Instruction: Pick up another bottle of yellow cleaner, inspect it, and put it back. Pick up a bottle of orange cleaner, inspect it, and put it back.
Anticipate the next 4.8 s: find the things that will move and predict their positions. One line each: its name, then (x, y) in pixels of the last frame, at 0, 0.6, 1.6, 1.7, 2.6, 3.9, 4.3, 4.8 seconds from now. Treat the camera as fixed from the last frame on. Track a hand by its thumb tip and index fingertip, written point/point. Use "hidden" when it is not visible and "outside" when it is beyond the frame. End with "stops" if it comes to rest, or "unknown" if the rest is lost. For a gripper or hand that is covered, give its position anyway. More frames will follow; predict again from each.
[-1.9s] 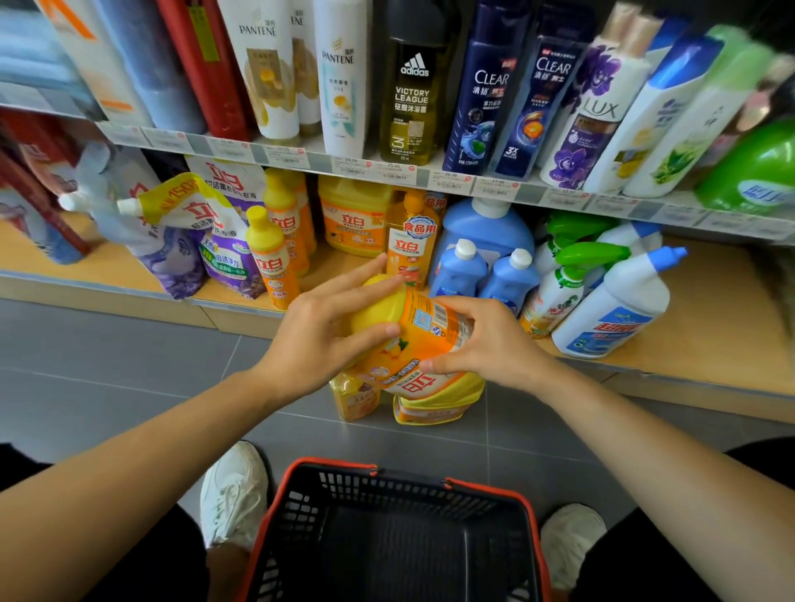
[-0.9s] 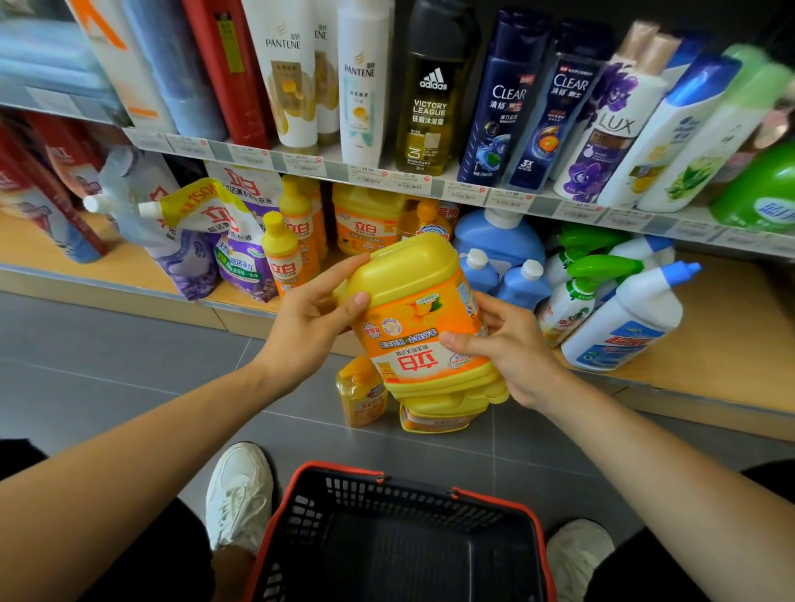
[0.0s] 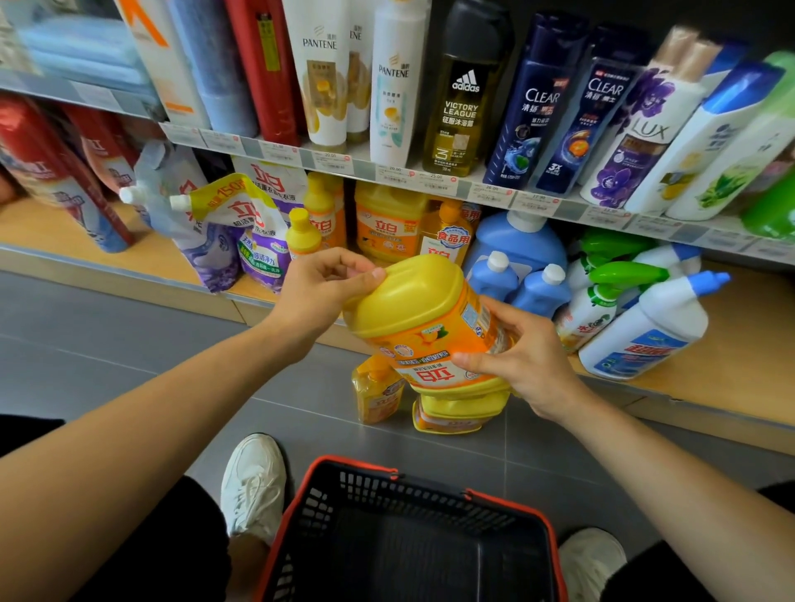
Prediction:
yellow detergent jug with orange label: (431, 333) (465, 302) (312, 335) (294, 350) (313, 376) (342, 465) stops
slim orange bottle with yellow cap: (304, 240) (304, 240) (304, 240) (304, 240) (318, 261) (418, 381) (409, 373) (400, 383)
left hand: (379, 271)/(374, 273) (421, 361)/(422, 358) (322, 298)/(315, 283) (313, 312)/(311, 297) (333, 377)/(327, 339) (407, 396)/(397, 341) (409, 386)/(386, 328) (403, 390)/(385, 328)
right hand: (456, 353)/(461, 299) (492, 300)/(483, 282) (404, 336)/(405, 324) (387, 317)/(388, 302) (319, 234)/(322, 220) (451, 306)/(458, 302) (442, 278)/(458, 301) (438, 305)/(421, 286)

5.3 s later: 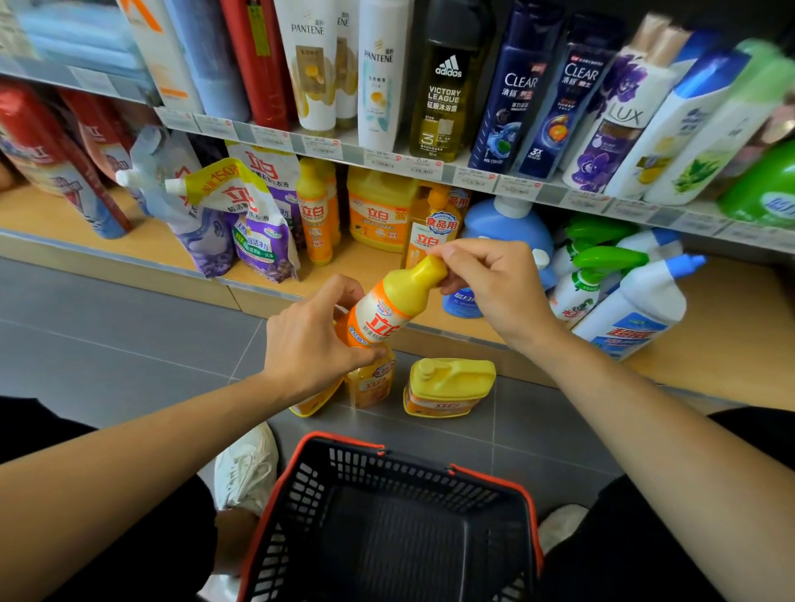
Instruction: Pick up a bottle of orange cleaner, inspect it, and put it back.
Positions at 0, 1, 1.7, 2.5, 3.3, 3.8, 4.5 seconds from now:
slim orange bottle with yellow cap: (379, 314) (365, 290) (392, 307) (385, 312) (371, 313) (383, 339) (346, 281)
left hand: (389, 353)/(360, 301) (379, 314)/(358, 274) (361, 285)/(349, 277) (387, 344)/(379, 286) (384, 337)/(384, 297) (386, 338)/(399, 314) (344, 266)/(346, 258)
right hand: (446, 248)/(430, 247) (407, 347)/(403, 306) (405, 309)/(417, 266) (414, 278)/(412, 267) (413, 290)/(406, 258) (430, 266)/(431, 247) (376, 373)/(385, 326)

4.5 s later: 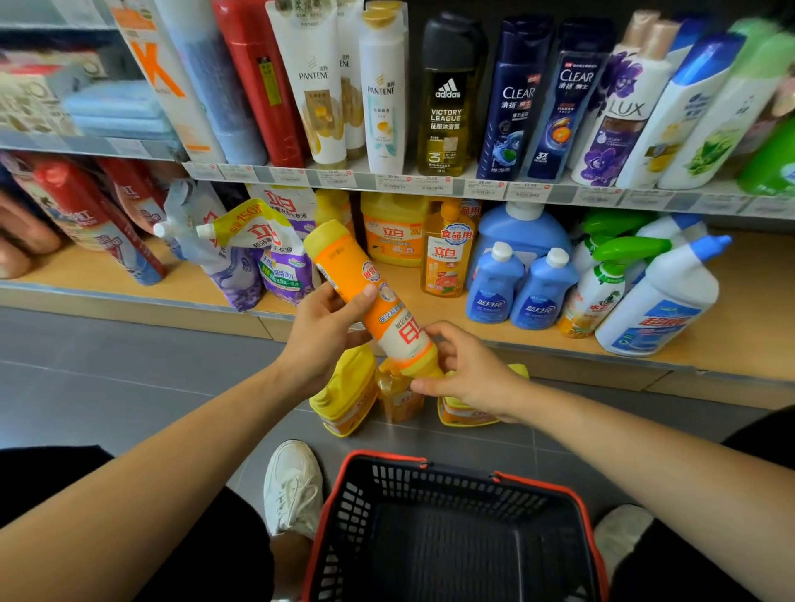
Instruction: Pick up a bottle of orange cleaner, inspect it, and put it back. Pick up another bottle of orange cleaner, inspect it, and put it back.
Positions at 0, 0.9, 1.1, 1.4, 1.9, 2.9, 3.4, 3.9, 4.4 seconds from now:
slim orange bottle with yellow cap: (373, 302) (412, 314) (397, 329) (392, 342) stops
slim orange bottle with yellow cap: (329, 211) (329, 211) (329, 211) (329, 211) (329, 211) (359, 265) (420, 318) (456, 379) (463, 367)
left hand: (371, 288)/(370, 280) (352, 367)/(340, 356) (346, 366)/(332, 365) (342, 363)/(328, 360) (343, 358)/(333, 352) (344, 354)/(335, 350) (367, 283)/(386, 295) (422, 278)/(443, 261) (440, 295)/(437, 263)
right hand: (411, 387)/(414, 340) (429, 297)/(437, 286) (413, 325)/(413, 305) (395, 338)/(386, 324) (358, 319)/(362, 299) (354, 286)/(361, 250) (405, 330)/(413, 291) (446, 371)/(429, 350) (442, 371)/(446, 339)

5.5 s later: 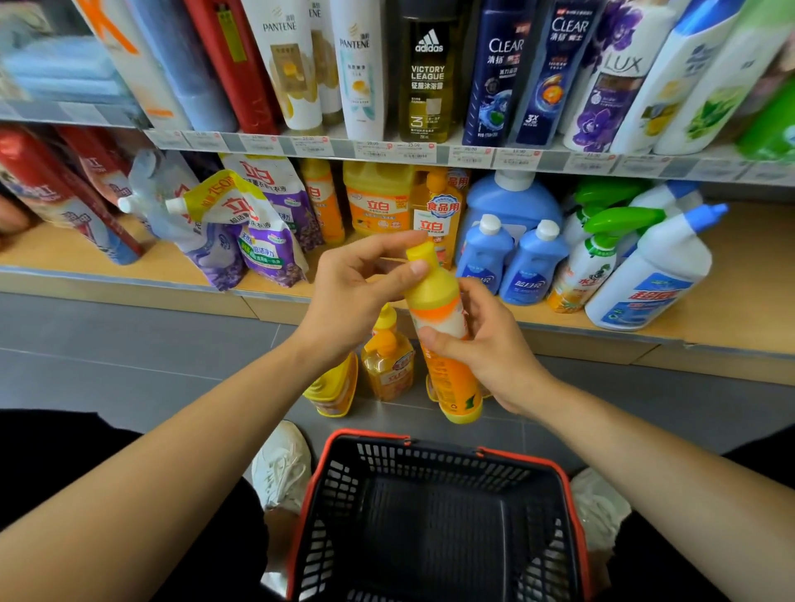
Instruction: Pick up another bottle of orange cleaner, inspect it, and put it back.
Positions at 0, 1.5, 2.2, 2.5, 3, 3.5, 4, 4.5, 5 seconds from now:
slim orange bottle with yellow cap: (445, 335) (474, 274) (439, 311) (438, 314) (438, 318) (444, 326) (442, 333) (435, 320) (394, 295)
left hand: (421, 263)/(419, 233) (447, 359)/(438, 330) (442, 315)/(436, 266) (436, 307)/(428, 273) (426, 304)/(432, 281) (420, 305)/(415, 283) (404, 291)/(415, 267) (410, 386)/(415, 357) (346, 355)/(344, 329)
right hand: (419, 330)/(432, 285) (501, 250)/(492, 246) (436, 348)/(440, 288) (435, 350)/(439, 287) (436, 352)/(443, 289) (433, 346)/(432, 293) (428, 351)/(428, 302) (431, 305)/(438, 270) (418, 281)/(456, 230)

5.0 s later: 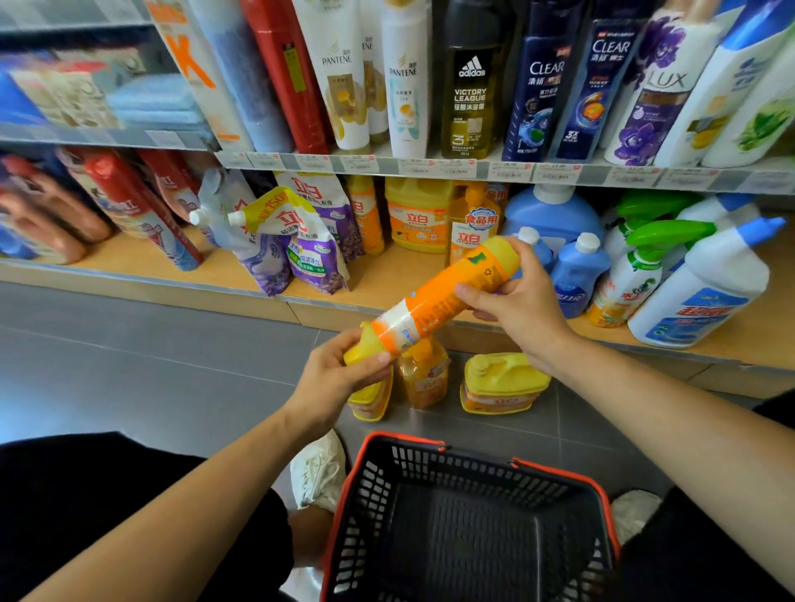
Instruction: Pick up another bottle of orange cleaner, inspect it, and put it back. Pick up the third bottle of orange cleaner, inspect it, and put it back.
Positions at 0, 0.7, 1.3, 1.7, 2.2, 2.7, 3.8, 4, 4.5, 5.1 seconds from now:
slim orange bottle with yellow cap: (431, 304) (232, 305) (322, 339) (323, 348) (325, 359) (327, 373) stops
slim orange bottle with yellow cap: (365, 213) (365, 213) (365, 213) (365, 213) (365, 213) (367, 211) (400, 298) (416, 320) (449, 344) (425, 353)
left hand: (387, 357)/(384, 333) (299, 302)/(280, 284) (340, 357)/(321, 343) (371, 336)/(357, 325) (366, 328)/(353, 327) (368, 328)/(356, 329) (361, 245)/(369, 245) (380, 245)/(391, 243) (429, 285)/(422, 270) (417, 280)/(427, 259)
right hand: (457, 290)/(494, 241) (418, 379)/(407, 340) (421, 384)/(407, 342) (408, 341)/(407, 329) (367, 251)/(387, 225) (364, 242)/(377, 231) (413, 321)/(413, 293) (432, 344)/(421, 315) (423, 348)/(450, 302) (420, 357)/(415, 313)

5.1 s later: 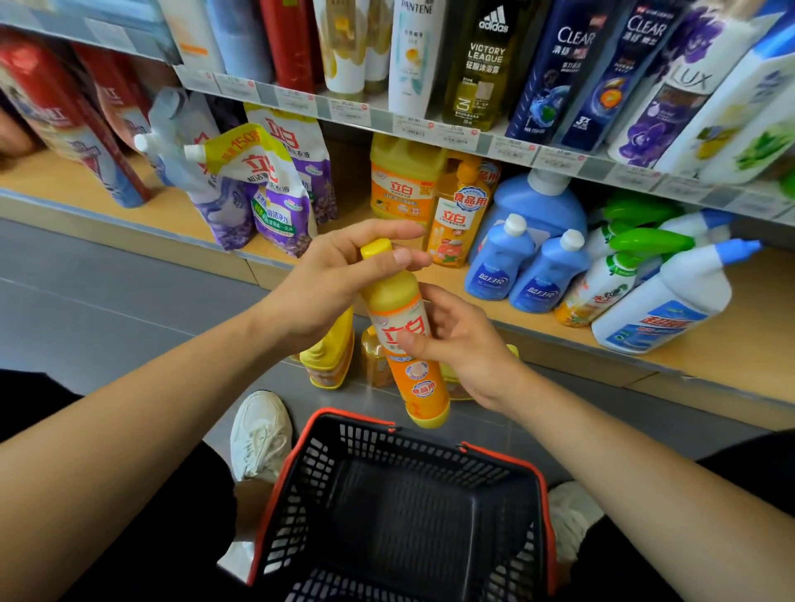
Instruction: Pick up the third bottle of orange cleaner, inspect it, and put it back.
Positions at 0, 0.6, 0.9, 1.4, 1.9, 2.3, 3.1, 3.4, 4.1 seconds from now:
slim orange bottle with yellow cap: (405, 335) (427, 317) (421, 295) (421, 303) (423, 308) (436, 298) (419, 266) (420, 312) (407, 321)
left hand: (406, 253)/(418, 231) (395, 269)/(400, 224) (391, 290)/(387, 252) (389, 293)/(397, 253) (391, 275)/(385, 238) (382, 295)/(386, 262) (392, 278)/(375, 236) (416, 304)/(410, 250) (405, 266)/(418, 226)
right hand: (395, 339)/(394, 290) (408, 335)/(419, 268) (408, 332)/(420, 259) (406, 336)/(413, 265) (409, 331)/(422, 261) (421, 305)/(435, 245) (470, 269)/(472, 283) (401, 341)/(402, 277) (396, 328)/(393, 274)

